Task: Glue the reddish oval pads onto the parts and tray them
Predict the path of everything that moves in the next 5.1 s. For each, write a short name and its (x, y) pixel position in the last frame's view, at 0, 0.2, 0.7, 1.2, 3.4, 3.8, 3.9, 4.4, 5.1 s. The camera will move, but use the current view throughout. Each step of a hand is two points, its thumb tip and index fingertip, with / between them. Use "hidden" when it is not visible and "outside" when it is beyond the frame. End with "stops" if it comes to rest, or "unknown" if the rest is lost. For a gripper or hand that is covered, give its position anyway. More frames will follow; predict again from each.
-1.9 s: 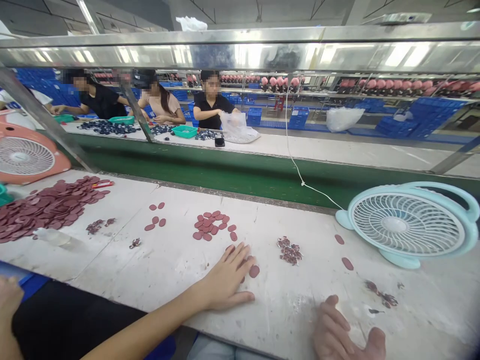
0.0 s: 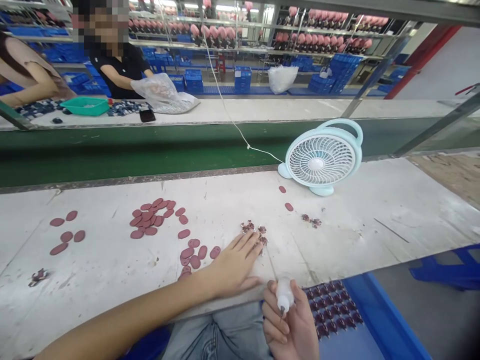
translucent glue bottle: (284, 294) (289, 296) (282, 292) (279, 293) hidden (273, 315) (280, 301) (290, 273) (286, 256)
reddish oval pad: hidden hidden hidden hidden (230, 312) (231, 312) (230, 313) (225, 310) (218, 307)
bunch of maroon and silver parts: (255, 238) (254, 248) (252, 256) stops
left hand: (263, 282)/(264, 244) (263, 301)/(267, 261) (215, 256)/(221, 258) (224, 276)/(225, 275) (227, 314)/(237, 301) (227, 316)/(237, 301) (227, 317)/(235, 300) (222, 314)/(230, 297) (214, 309)/(221, 294)

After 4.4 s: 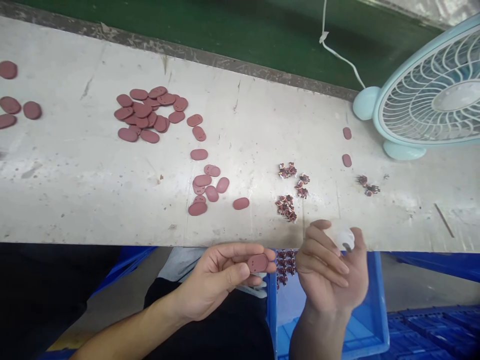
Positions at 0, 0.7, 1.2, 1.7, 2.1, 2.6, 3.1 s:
translucent glue bottle: (341, 240) (343, 220) stops
reddish oval pad: (257, 263) (246, 256) (254, 261) (259, 267) (263, 267) (280, 271) (303, 294)
small maroon and silver part: hidden (294, 217) (273, 270) (271, 267) (272, 266) (293, 272) (306, 294)
left hand: (252, 267)/(265, 250) (239, 256)/(251, 243) (250, 269)/(258, 249) (257, 277)/(254, 275) (260, 272)/(258, 278) (271, 278)/(274, 262) (241, 211)/(250, 202)
right hand: (350, 228)/(333, 221) (290, 218)/(296, 203) (269, 286)/(272, 265) (266, 283)/(268, 269) (267, 277)/(270, 269) (296, 281)/(299, 268) (303, 294)/(303, 293)

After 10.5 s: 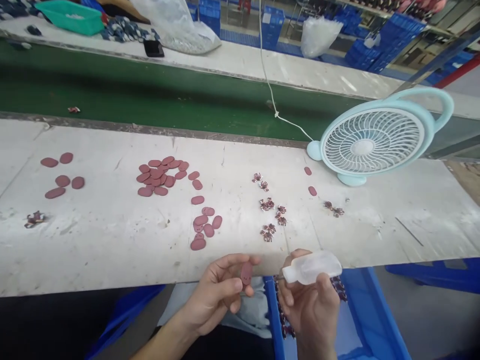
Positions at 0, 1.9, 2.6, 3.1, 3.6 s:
reddish oval pad: (246, 274) (248, 283) (227, 261) (214, 259) (194, 256)
small maroon and silver part: (73, 109) (73, 109) (73, 109) (73, 109) (108, 97)
left hand: (245, 278)/(248, 259) (243, 282)/(254, 270) (225, 263)/(232, 250) unknown

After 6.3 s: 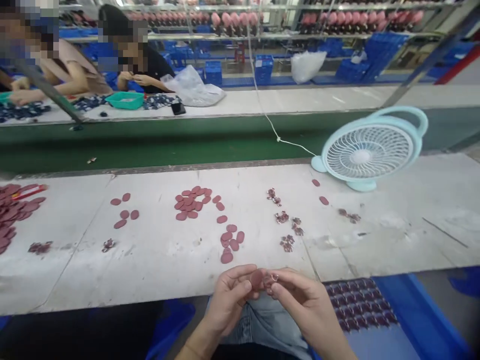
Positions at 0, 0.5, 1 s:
reddish oval pad: (257, 280) (279, 287) (284, 283)
small maroon and silver part: (270, 280) (282, 287) (287, 282)
left hand: (252, 281)/(254, 268) (276, 291)/(274, 286) (282, 288)/(279, 295)
right hand: (272, 286)/(264, 275) (286, 291)/(276, 291) (290, 286)/(282, 277)

